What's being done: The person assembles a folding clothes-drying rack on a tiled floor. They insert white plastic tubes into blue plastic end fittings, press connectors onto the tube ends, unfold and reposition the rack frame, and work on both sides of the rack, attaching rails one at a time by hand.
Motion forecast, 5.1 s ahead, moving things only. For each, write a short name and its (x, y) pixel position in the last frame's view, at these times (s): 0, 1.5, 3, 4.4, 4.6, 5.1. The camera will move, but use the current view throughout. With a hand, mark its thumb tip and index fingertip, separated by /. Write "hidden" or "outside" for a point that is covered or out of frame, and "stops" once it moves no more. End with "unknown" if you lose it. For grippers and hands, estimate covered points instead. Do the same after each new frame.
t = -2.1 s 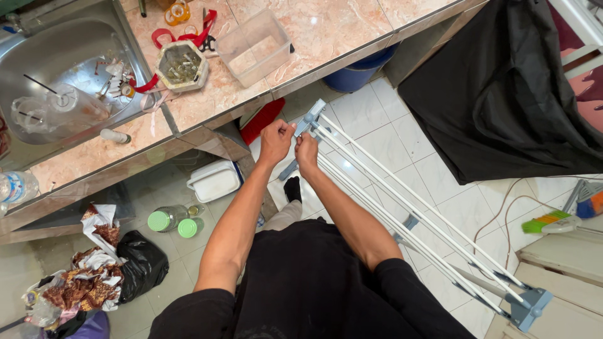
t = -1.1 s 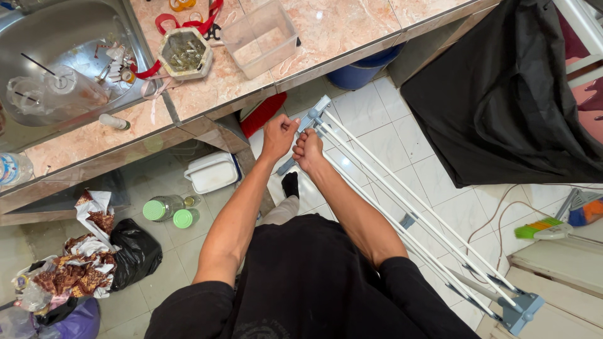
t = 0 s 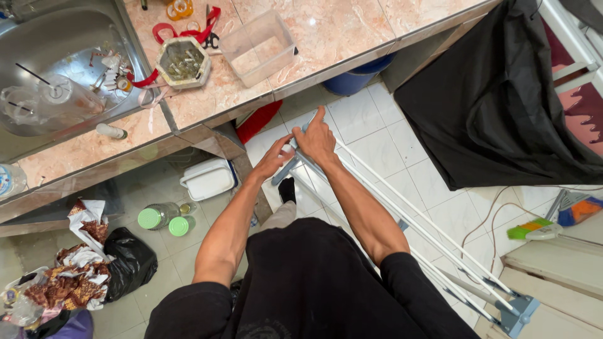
white and blue folding drying rack: (403, 220) (371, 178) (361, 132) (326, 157) stops
left hand: (295, 151)/(293, 133) (323, 184)/(318, 156) (396, 132)/(387, 97) (408, 124)/(405, 101) (411, 126)/(409, 104) (419, 127)/(410, 102)
right hand: (296, 131)/(324, 107) (388, 158)/(390, 104) (482, 70)/(460, 39) (462, 88)/(461, 79) (463, 92)/(461, 84) (461, 91)/(465, 83)

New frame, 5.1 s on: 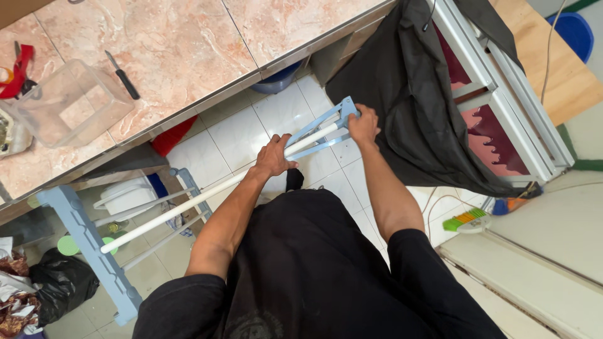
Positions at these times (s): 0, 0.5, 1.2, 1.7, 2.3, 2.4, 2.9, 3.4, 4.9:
white and blue folding drying rack: (229, 184) (217, 192) (238, 182) (238, 182) (238, 182) (238, 182) (233, 175) (227, 183) (231, 179)
black-handled screwdriver: (123, 77) (123, 77) (123, 77) (138, 77) (250, 123) (263, 120) (336, 95) (354, 96) (359, 97)
left hand: (297, 167)/(289, 137) (255, 149)/(245, 135) (170, 106)/(155, 88) (166, 98)/(159, 90) (251, 134)/(249, 126) (262, 131)/(265, 115) (333, 99)/(331, 98) (345, 99)/(341, 99) (342, 100)/(351, 99)
right hand: (352, 116)/(358, 104) (281, 129)/(278, 120) (182, 130)/(175, 119) (203, 123)/(203, 115) (285, 108)/(289, 101) (296, 110)/(298, 104) (346, 102)/(357, 91) (340, 112)/(338, 107) (344, 110)/(340, 107)

